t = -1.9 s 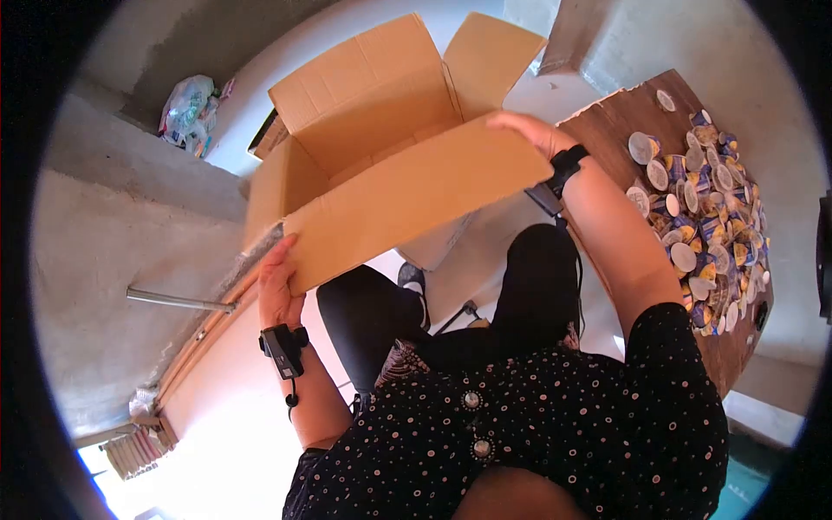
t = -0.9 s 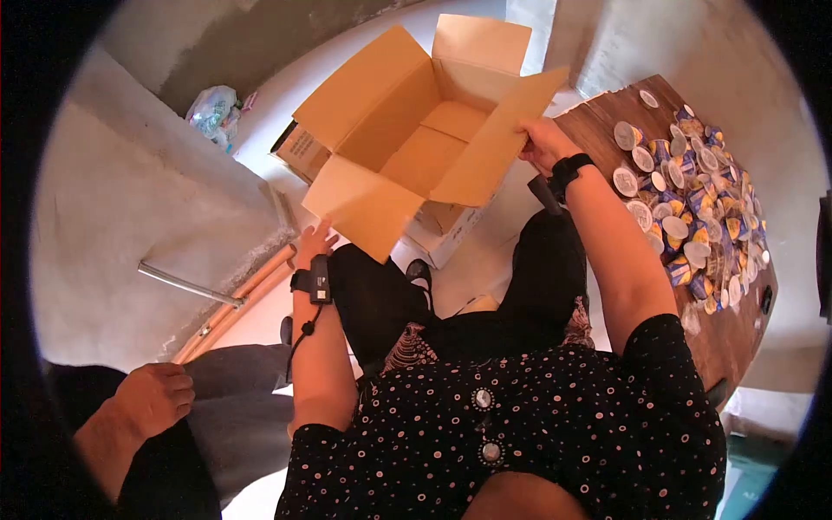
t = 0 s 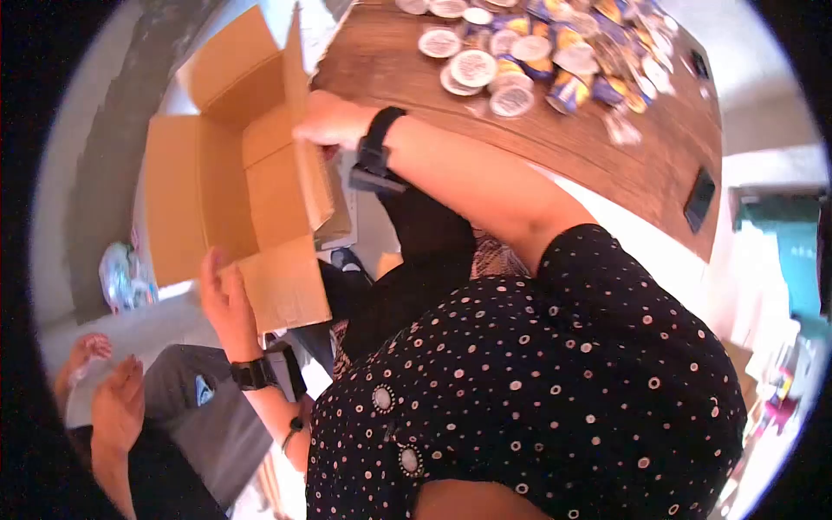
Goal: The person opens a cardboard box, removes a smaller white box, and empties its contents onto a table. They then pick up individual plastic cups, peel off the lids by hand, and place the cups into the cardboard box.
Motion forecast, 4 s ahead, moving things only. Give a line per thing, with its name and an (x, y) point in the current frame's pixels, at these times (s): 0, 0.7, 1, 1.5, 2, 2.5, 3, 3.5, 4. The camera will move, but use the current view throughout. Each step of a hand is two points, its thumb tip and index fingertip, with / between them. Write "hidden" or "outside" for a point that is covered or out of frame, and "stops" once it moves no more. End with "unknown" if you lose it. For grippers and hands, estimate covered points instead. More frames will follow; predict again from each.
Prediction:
open brown cardboard box: (247, 182) (253, 164) stops
clear topping lid with printed seal: (512, 100) (512, 100) (511, 103) (461, 151) (439, 146) (450, 149) (450, 155) (442, 154) (434, 155)
clear topping lid with printed seal: (473, 68) (473, 68) (473, 68) (473, 68) (473, 68) (473, 68) (473, 68) (471, 59) (521, 114)
small clear spoon packet: hidden hidden (482, 107) (482, 107) (471, 123) (458, 143) (461, 154) hidden hidden
left hand: (236, 263)/(192, 252) (305, 246)/(298, 223) (371, 200)/(384, 165) (471, 149)/(463, 122) (431, 141)/(443, 125) (445, 147)/(450, 123) (449, 141)/(455, 131) (434, 140)/(448, 129) (427, 141)/(443, 129)
right hand: (296, 136)/(297, 134) (424, 126)/(423, 109) (527, 108)/(536, 98) (487, 151)/(488, 155) (493, 134)/(491, 120) (469, 144)/(468, 143) (465, 150)/(466, 139) (491, 74)/(485, 68) (529, 141)/(529, 136)

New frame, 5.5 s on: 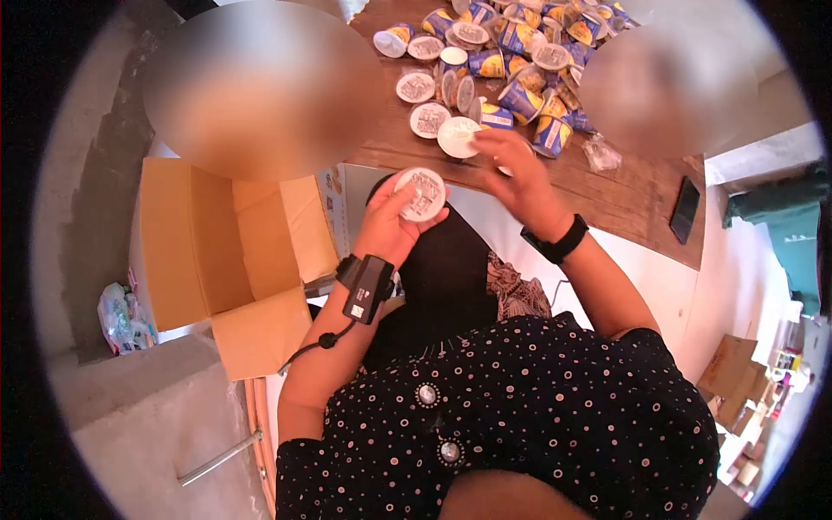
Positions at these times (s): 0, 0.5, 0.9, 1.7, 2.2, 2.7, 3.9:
clear topping lid with printed seal: (420, 194) (439, 186) (467, 148) (463, 131) (460, 134) (456, 136) (312, 151)
blue and yellow yogurt cup: (459, 136) (459, 136) (459, 136) (463, 148) (460, 147) (454, 150) (329, 160)
left hand: (409, 185)/(424, 172) (433, 172)/(445, 164) (421, 153)/(429, 147) (439, 133)/(438, 130) (438, 141)/(447, 118) (457, 162)/(444, 119) (349, 176)/(302, 124)
right hand: (490, 163)/(489, 140) (472, 204)/(455, 187) (492, 151)/(483, 151) (485, 124)/(483, 132) (481, 132)/(485, 126) (476, 137)/(467, 125) (335, 145)/(337, 122)

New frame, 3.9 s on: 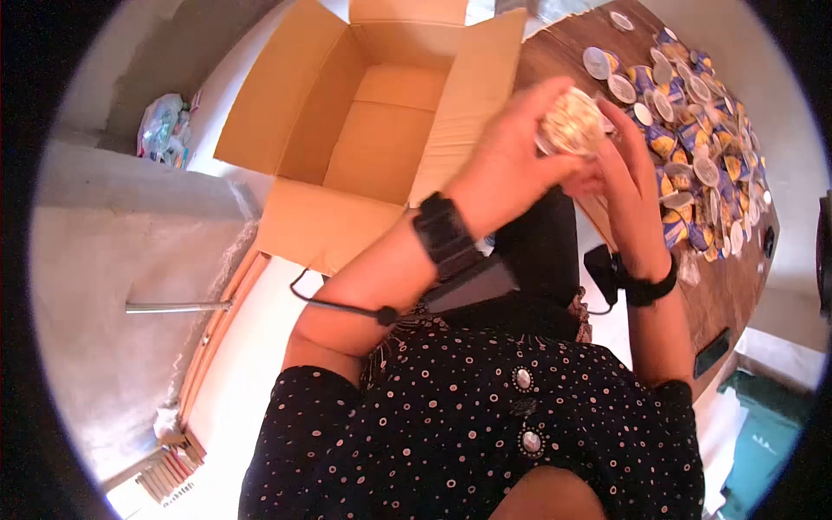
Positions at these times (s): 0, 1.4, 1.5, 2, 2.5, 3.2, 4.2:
clear topping lid with printed seal: (569, 121) (327, 176) stops
blue and yellow yogurt cup: (572, 138) (329, 181) stops
clear topping lid with printed seal: (642, 226) (642, 226) (642, 226) (642, 226) (637, 230) (611, 205) (587, 211)
left hand: (573, 162)/(566, 90) (287, 191)/(275, 179) (287, 191)/(275, 179) (288, 139)/(285, 123) (575, 223)/(586, 212) (616, 216)/(609, 205) (601, 204)/(603, 209)
right hand: (604, 138)/(590, 114) (321, 175)/(336, 182) (323, 178)/(338, 177) (348, 141)/(351, 140) (651, 242)/(657, 231) (622, 241)/(634, 227) (639, 247)/(652, 230)

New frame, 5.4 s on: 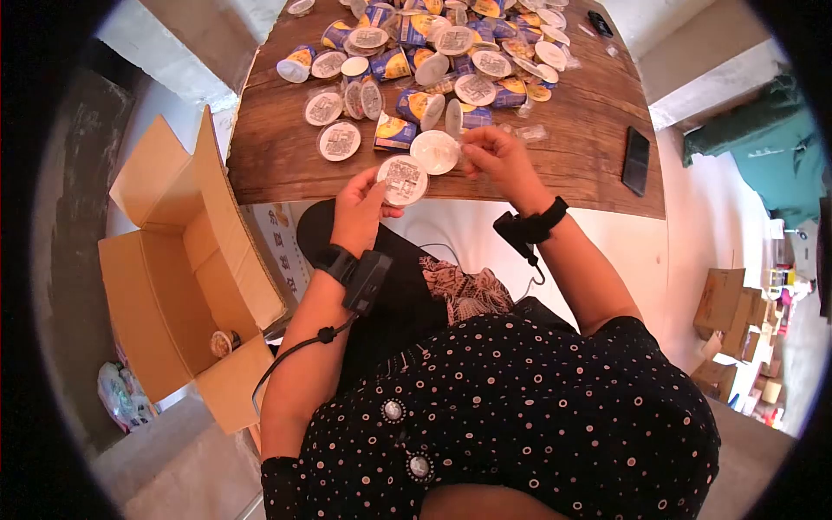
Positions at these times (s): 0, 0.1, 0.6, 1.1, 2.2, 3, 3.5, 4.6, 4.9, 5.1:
clear topping lid with printed seal: (402, 181) (402, 179) (407, 178) (404, 180) (435, 141) (441, 156) (416, 162) (393, 170) stops
blue and yellow yogurt cup: (434, 152) (434, 152) (434, 152) (434, 152) (434, 152) (442, 153) (423, 160) (398, 187) (383, 181) (381, 178)
small clear spoon packet: (454, 144) (442, 148) (409, 172) (403, 182) hidden hidden hidden hidden hidden hidden
left hand: (382, 180)/(390, 169) (381, 180)/(388, 168) (385, 180)/(394, 164) (393, 183)/(391, 166) (394, 160)/(399, 158) (422, 160)/(425, 148) (399, 165)/(404, 152) (393, 164)/(401, 158) stops
right hand: (466, 148)/(462, 142) (456, 150)/(452, 143) (420, 173)/(424, 170) (418, 185)/(423, 177) (455, 151)/(441, 134) (466, 171)/(455, 151) (433, 153)/(438, 141) (403, 160)/(404, 153) (451, 193)/(453, 169) (442, 196)/(440, 170)

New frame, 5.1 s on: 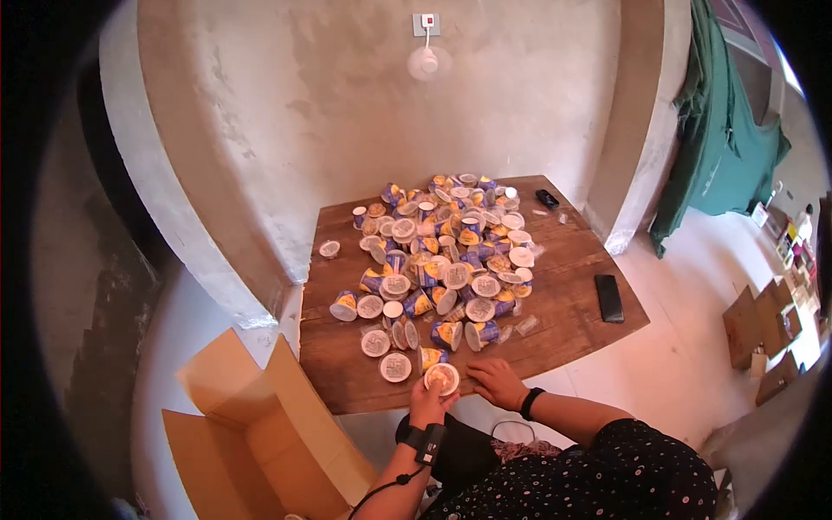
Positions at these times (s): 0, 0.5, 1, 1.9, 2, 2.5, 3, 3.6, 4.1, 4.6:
clear topping lid with printed seal: (441, 380) (462, 371) (457, 371) (456, 368) (457, 369) (453, 367) (440, 376) (361, 455) (318, 511) (248, 513)
blue and yellow yogurt cup: (441, 386) (469, 379) (468, 377) (464, 375) (465, 376) (460, 375) (451, 384) (375, 463) outside (238, 509)
left hand: (438, 377)/(440, 373) (460, 368)/(462, 363) (457, 367)/(455, 360) (454, 367)/(445, 356) (453, 365)/(443, 355) (450, 368)/(444, 357) (429, 378)/(433, 370) (345, 463)/(357, 444) (304, 517)/(323, 505) outside
right hand: (477, 388)/(471, 372) (481, 358)/(472, 355) (462, 361)/(459, 353) (461, 365)/(460, 362) (464, 368)/(461, 364) (463, 357)/(455, 355) (467, 359)/(451, 363) (398, 443)/(386, 421) (348, 511)/(292, 503) (236, 514)/(247, 502)

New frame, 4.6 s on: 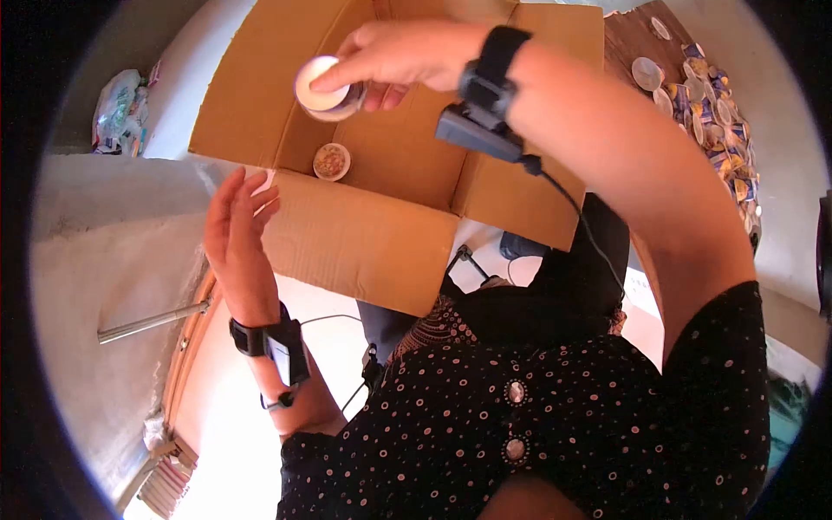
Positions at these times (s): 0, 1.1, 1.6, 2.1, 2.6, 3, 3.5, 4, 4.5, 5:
clear topping lid with printed seal: (331, 107) (369, 181) (385, 178) stops
blue and yellow yogurt cup: (325, 86) (365, 171) (372, 173) stops
clear topping lid with printed seal: (696, 232) (696, 232) (696, 232) (696, 232) (696, 232) (696, 232) (694, 228) (683, 254) (644, 251) (647, 255)
left hand: (243, 193)/(248, 167) (312, 209)/(316, 188) (337, 165)/(338, 135) (653, 263)/(662, 252) (645, 285)/(645, 278) (663, 266)/(659, 258) (664, 266)/(662, 259) (677, 251)/(674, 258) (660, 260)/(661, 254) (660, 266)/(666, 248)
right hand: (311, 92)/(339, 90) (360, 179)/(382, 165) (504, 161)/(485, 137) (694, 294)/(699, 287) (685, 265)/(705, 262) (686, 257)/(681, 257) (701, 254)/(702, 249) (684, 298)/(690, 290) (693, 287)/(699, 284) (697, 296)/(696, 293)

